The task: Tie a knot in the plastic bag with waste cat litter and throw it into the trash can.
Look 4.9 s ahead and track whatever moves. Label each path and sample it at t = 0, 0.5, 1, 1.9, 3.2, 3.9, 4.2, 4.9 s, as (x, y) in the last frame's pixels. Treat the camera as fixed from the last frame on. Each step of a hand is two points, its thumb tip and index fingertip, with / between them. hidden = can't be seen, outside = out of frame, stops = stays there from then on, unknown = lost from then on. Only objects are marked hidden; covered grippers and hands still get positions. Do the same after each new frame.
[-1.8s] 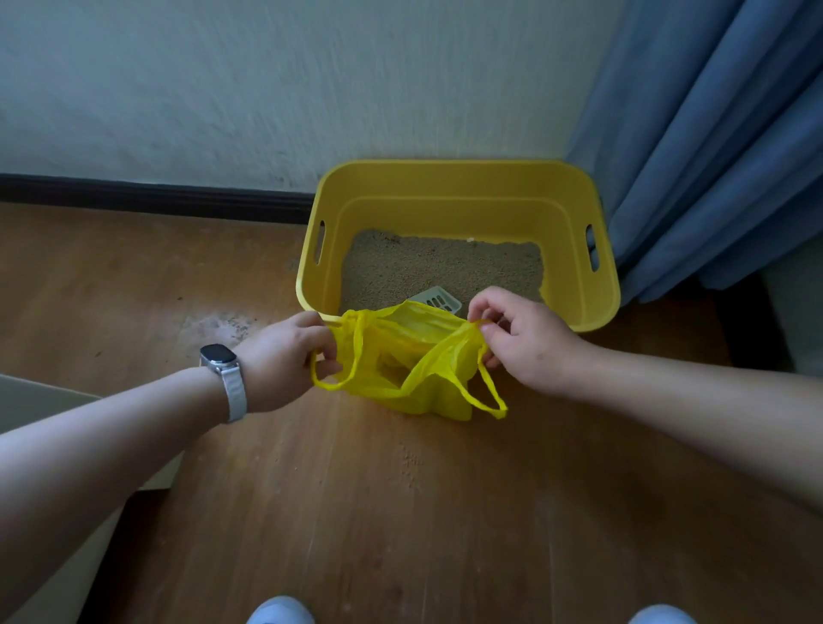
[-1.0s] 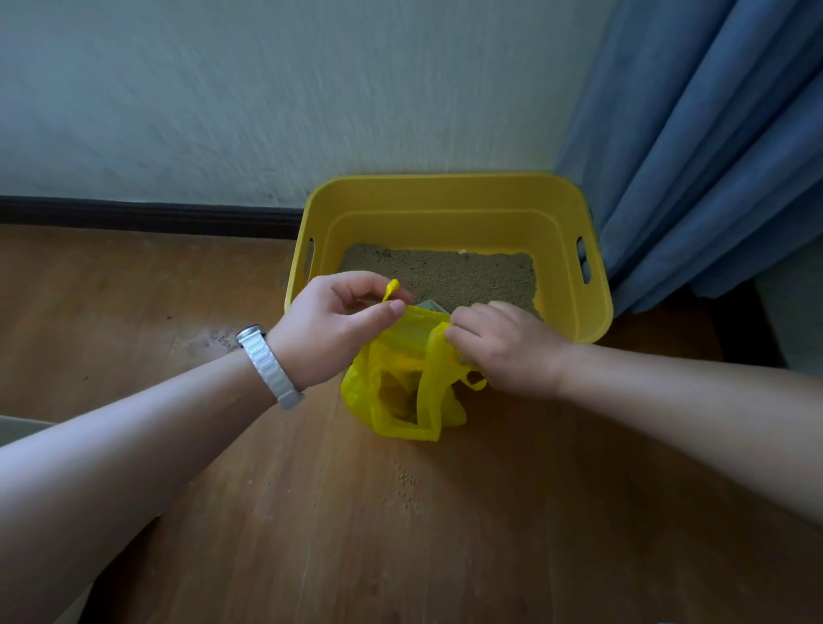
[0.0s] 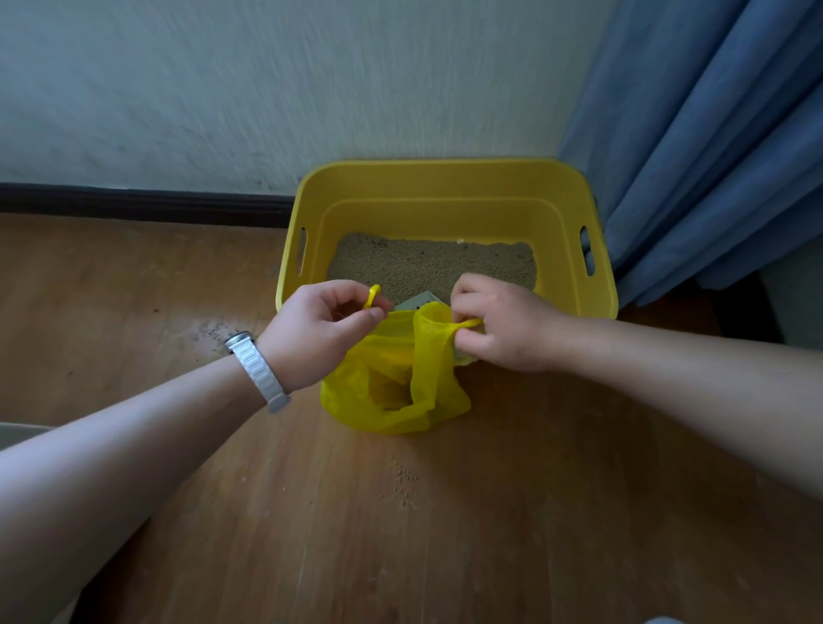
yellow plastic bag: (396, 373) (411, 348) (417, 373) (411, 359) (423, 357) (427, 349) (424, 342) (417, 343)
left hand: (382, 306)/(394, 307) (389, 233)/(410, 251) (451, 283)/(456, 235) (444, 277)/(430, 243) (431, 272)/(397, 269) (393, 247)/(391, 256) (348, 268)/(352, 278) (298, 255)/(308, 265)
right hand: (454, 336)/(462, 333) (448, 250)/(458, 264) (437, 228)/(436, 231) (426, 223)/(428, 229) (427, 264)/(432, 276) (448, 248)/(455, 275) (492, 243)/(495, 272) (555, 220)/(555, 245)

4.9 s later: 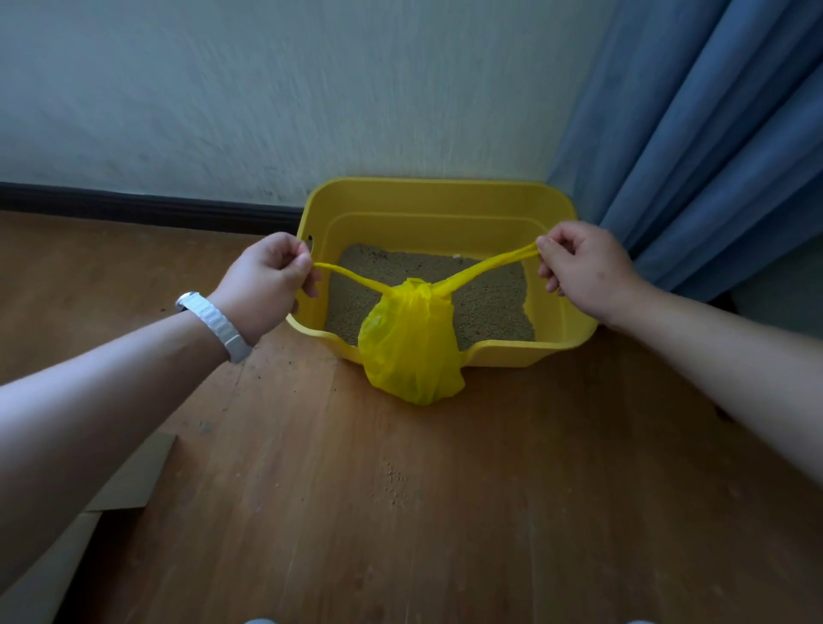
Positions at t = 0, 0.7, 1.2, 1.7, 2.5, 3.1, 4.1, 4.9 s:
yellow plastic bag: (411, 341) (419, 303) (421, 242) (483, 144) hidden hidden hidden hidden
left hand: (307, 256)/(316, 265) (431, 214)/(437, 201) (438, 127)/(432, 133) outside unknown
right hand: (539, 235)/(539, 258) (416, 164)/(422, 183) (447, 253)/(452, 209) (459, 254)/(474, 204) unknown

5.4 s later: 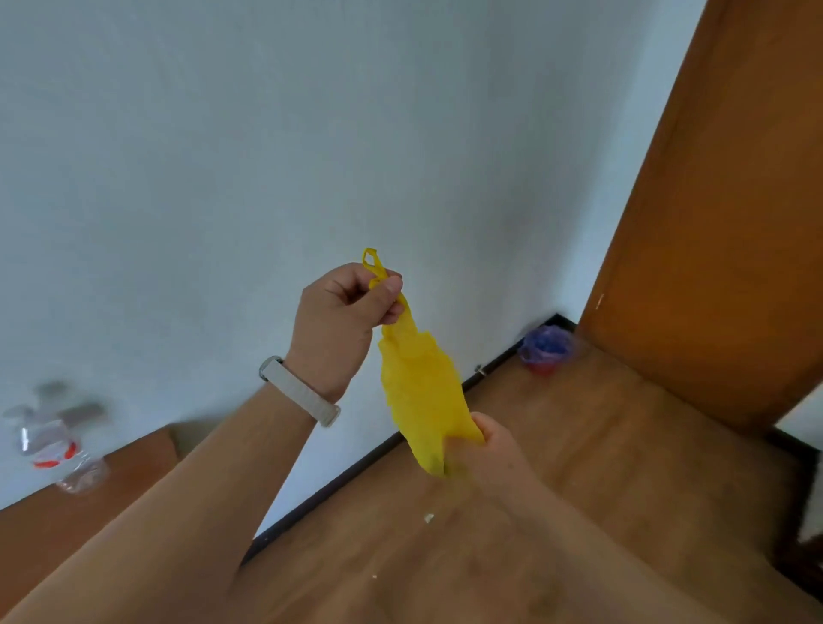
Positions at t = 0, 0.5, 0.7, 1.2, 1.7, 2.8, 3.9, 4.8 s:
yellow plastic bag: (424, 394) (455, 311) (485, 298) (578, 257) (624, 235) (602, 205) (577, 282) (560, 320)
left hand: (390, 282)/(392, 294) (454, 228)/(457, 228) (486, 224)/(489, 224) (579, 200)/(582, 199) (625, 184)/(628, 183) (601, 176)/(603, 175) (578, 260)/(576, 264) (560, 318)/(559, 319)
right hand: (449, 451)/(442, 440) (467, 360)/(471, 356) (498, 344)/(500, 344) (583, 294)/(580, 296) (626, 272)/(625, 272) (611, 227)/(611, 222) (586, 299)/(587, 301) (570, 335)/(570, 334)

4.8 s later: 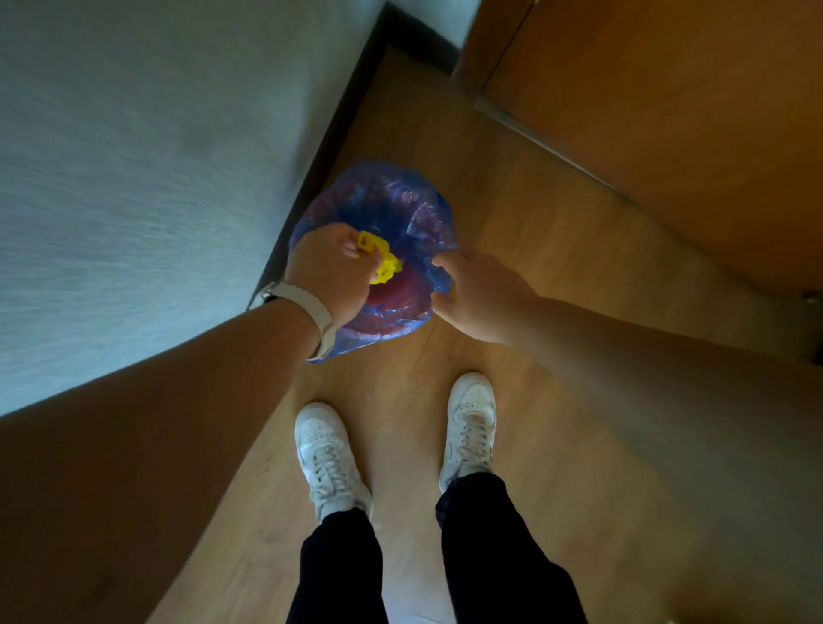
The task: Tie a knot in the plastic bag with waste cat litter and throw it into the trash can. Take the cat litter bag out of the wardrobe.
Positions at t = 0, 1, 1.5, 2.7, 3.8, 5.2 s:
yellow plastic bag: (382, 262) (445, 336) stops

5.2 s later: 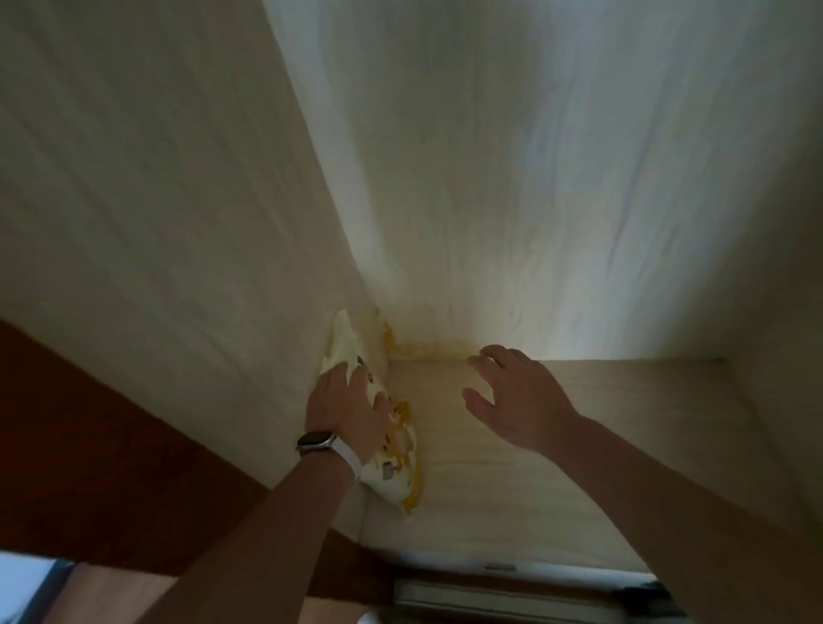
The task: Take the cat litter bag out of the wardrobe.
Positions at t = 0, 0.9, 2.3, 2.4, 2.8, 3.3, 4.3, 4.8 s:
cream cat litter bag: (383, 431) (365, 428) (461, 480) (455, 489) (381, 548) outside outside outside
left hand: (382, 389)/(361, 363) (338, 434)/(339, 434) (434, 437)/(421, 466) (430, 443)/(419, 475) (355, 506)/(350, 552) outside outside outside
right hand: (467, 391)/(472, 365) (326, 396)/(342, 408) (456, 444)/(483, 463) (444, 450)/(476, 467) (373, 513)/(414, 519) outside outside outside

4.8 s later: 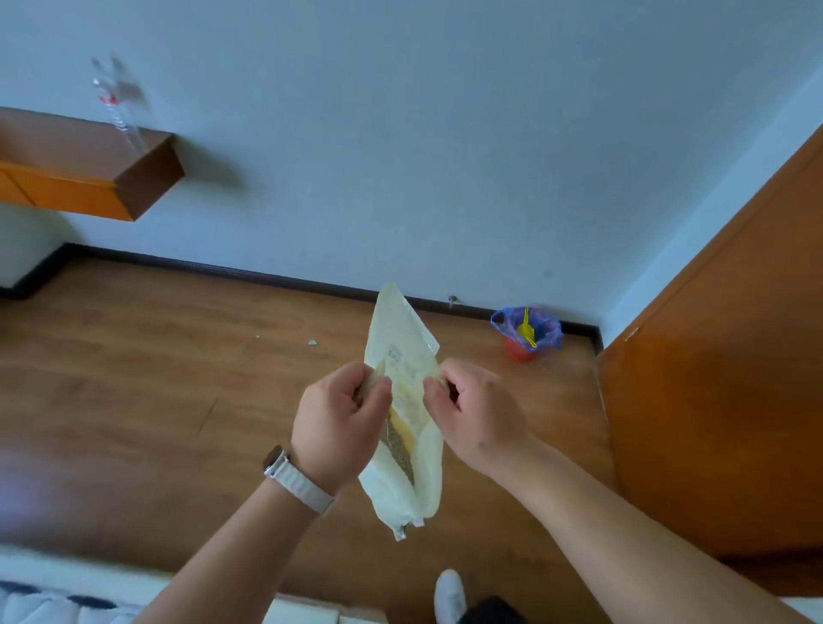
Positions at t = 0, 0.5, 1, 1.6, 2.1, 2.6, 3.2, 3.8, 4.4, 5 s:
cream cat litter bag: (403, 418) (373, 315) (385, 213) (332, 183) (213, 131) (79, 120) outside outside outside outside
left hand: (381, 380)/(358, 411) (347, 295)/(337, 320) (351, 220)/(357, 231) (297, 172)/(298, 183) (178, 127)/(183, 138) (33, 115)/(43, 125) outside outside outside outside
right hand: (428, 377)/(453, 404) (386, 291)/(406, 305) (398, 188)/(413, 204) (342, 156)/(358, 163) (227, 108)/(246, 114) (81, 96)/(101, 106) outside outside outside outside

